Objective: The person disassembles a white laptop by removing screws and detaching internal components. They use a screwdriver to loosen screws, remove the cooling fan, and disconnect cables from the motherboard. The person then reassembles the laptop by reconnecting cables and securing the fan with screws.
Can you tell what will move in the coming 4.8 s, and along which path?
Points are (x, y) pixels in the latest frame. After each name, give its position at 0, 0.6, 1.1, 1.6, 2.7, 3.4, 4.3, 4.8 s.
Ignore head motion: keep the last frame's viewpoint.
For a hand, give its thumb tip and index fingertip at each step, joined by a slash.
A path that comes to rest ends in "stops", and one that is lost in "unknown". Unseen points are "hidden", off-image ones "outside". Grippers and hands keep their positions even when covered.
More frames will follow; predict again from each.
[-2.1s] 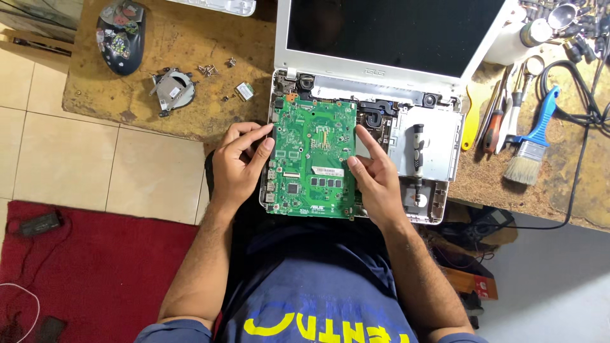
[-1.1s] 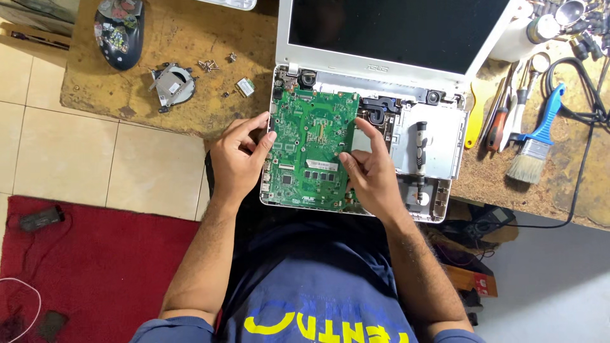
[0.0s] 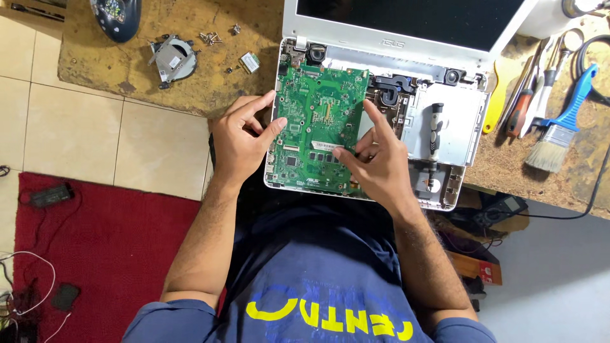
left hand: (284, 120)/(272, 92) (288, 123)/(275, 91) (311, 129)/(307, 106) (307, 99)/(308, 85) (305, 99)/(306, 86) (304, 99)/(306, 87) (305, 100)/(305, 85) (293, 66)/(293, 59)
right hand: (339, 153)/(370, 101) (345, 152)/(369, 104) (377, 77)/(375, 72) (376, 78)/(379, 80) (374, 79)/(377, 80) (373, 79)/(376, 78) (365, 76)/(367, 71) (319, 67)/(316, 62)

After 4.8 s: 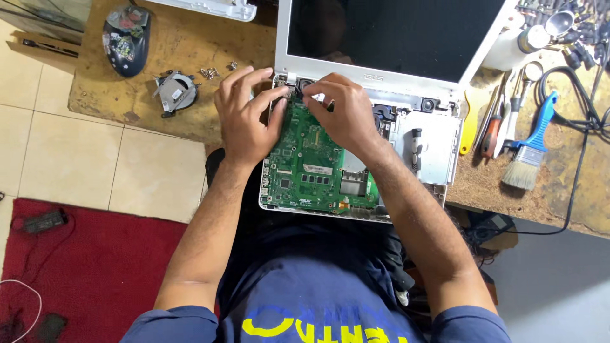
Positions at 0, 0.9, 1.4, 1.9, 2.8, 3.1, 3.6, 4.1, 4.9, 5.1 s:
left hand: (284, 96)/(284, 90) (290, 105)/(290, 103) (292, 106)/(291, 103) (291, 105)/(292, 103) (292, 106)/(291, 104) (293, 105)/(294, 104) (294, 107)/(293, 104) (291, 106)/(293, 105) (294, 113)/(304, 106) (292, 109)/(297, 96)
right hand: (307, 96)/(304, 92) (303, 98)/(303, 100) (303, 100)/(303, 98) (304, 99)/(305, 99) (310, 105)/(304, 96) (307, 103)/(307, 100) (305, 100)/(306, 101) (303, 108)/(304, 103) (359, 164)/(364, 153) (401, 162)/(413, 149)

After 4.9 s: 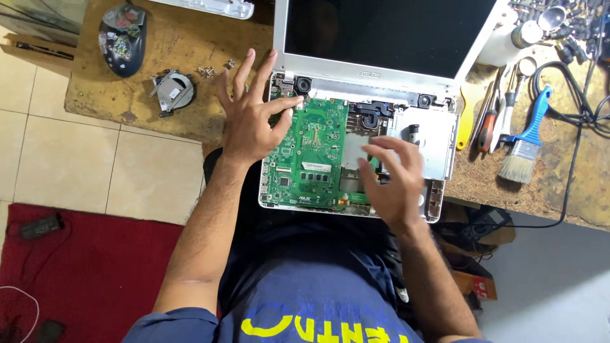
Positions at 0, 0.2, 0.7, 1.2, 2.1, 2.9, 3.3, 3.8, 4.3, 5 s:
green laptop motherboard: (307, 152) (307, 152) (307, 152) (307, 152) (307, 152) (307, 152) (307, 152) (307, 152) (308, 155) (334, 164)
black and silver screwdriver: (414, 136) (414, 136) (431, 156) (439, 150) (430, 117) (431, 142) stops
left hand: (293, 111)/(302, 103) (291, 106)/(295, 94) (256, 103)/(263, 95) (187, 102)/(159, 78) (281, 109)/(277, 104) (288, 102)/(293, 100) (280, 98)/(291, 94) (276, 97)/(290, 93) (271, 96)/(289, 87) (278, 134)/(302, 125)
right hand: (358, 160)/(363, 149) (399, 157)/(411, 144) (426, 152)/(427, 137) (440, 146)/(438, 133) (404, 130)/(412, 116) (375, 111)/(360, 109) (300, 116)/(308, 100) (297, 97)/(309, 96) (336, 155)/(350, 154) (372, 151)/(370, 135)

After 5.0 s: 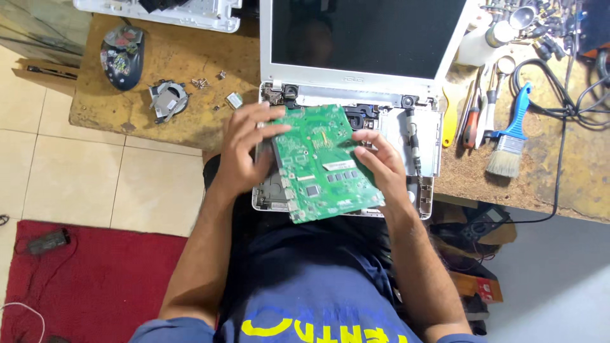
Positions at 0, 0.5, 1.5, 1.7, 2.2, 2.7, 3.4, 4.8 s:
green laptop motherboard: (322, 162) (332, 149) stops
small metal heatsink plate: (166, 101) (166, 101) (169, 98) (169, 97) (337, 161) stops
left hand: (267, 134)/(288, 125) (298, 166)/(290, 143) (179, 106)/(158, 90) (180, 103)/(160, 90) (334, 172)/(332, 152) (329, 177)/(324, 145) (327, 179)/(327, 152) (328, 172)/(324, 149)
right hand: (359, 149)/(357, 133) (368, 146)/(368, 151) (364, 146)/(369, 131) (364, 146)/(369, 133) (341, 166)/(345, 149) (343, 165)/(346, 151) (338, 166)/(341, 151) (399, 142)/(406, 130)

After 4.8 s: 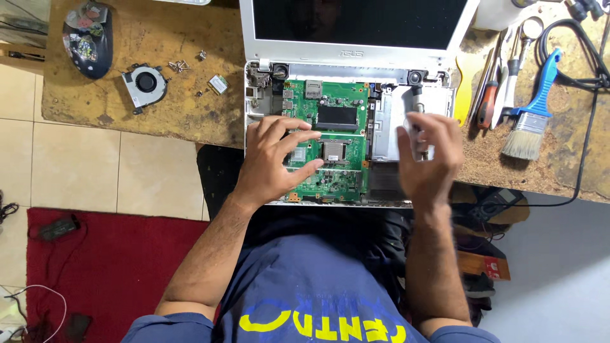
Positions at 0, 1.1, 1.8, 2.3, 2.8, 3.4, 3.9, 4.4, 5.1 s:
black and silver screwdriver: (418, 110) (420, 127) (409, 154) (390, 158) (397, 165) (396, 140) (379, 141) (366, 142) (362, 139)
tiny screw: hidden hidden (326, 154) (327, 155) (329, 155) (346, 142) (342, 144) hidden hidden
left hand: (322, 164)/(318, 138) (196, 89)/(195, 90) (324, 152)/(322, 153) (327, 149)/(326, 150) (326, 149)/(327, 154) (339, 160)/(338, 147) stops
right hand: (402, 127)/(410, 114) (425, 137)/(422, 122) (379, 155)/(453, 124) (362, 157)/(431, 135) (366, 159)/(432, 149) (380, 137)/(428, 108) (370, 139)/(405, 108) (364, 144)/(367, 117) (359, 142)/(360, 115)

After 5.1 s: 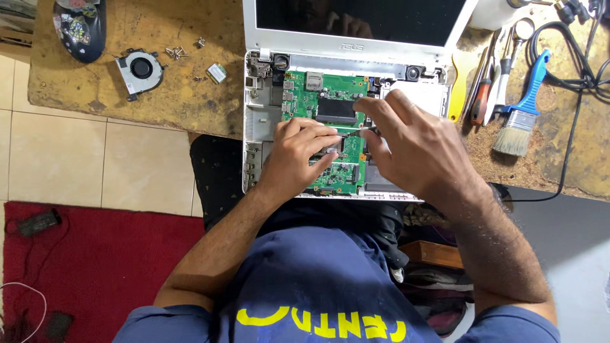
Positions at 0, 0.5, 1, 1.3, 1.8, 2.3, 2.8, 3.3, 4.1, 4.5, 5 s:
black and silver screwdriver: (370, 127) (368, 126) (366, 127) (367, 127) (367, 127) (368, 127) (398, 121) (430, 137) (414, 136) (394, 142) (380, 150)
left hand: (338, 154)/(339, 139) (337, 153)/(339, 139) (337, 154)/(339, 138) (338, 153)/(340, 137) (338, 153)/(340, 137) (337, 154)/(339, 138) (334, 158)/(333, 132) (192, 83)/(188, 72) (280, 124)/(286, 131) (313, 138)/(314, 137) (305, 137)/(308, 141)
right hand: (361, 134)/(363, 106) (358, 134)/(360, 105) (359, 133)/(362, 108) (356, 133)/(360, 102) (360, 132)/(362, 103) (358, 132)/(360, 103) (378, 133)/(391, 100) (433, 135)/(452, 127) (418, 135)/(445, 117) (386, 144)/(417, 128) (369, 152)/(399, 139)

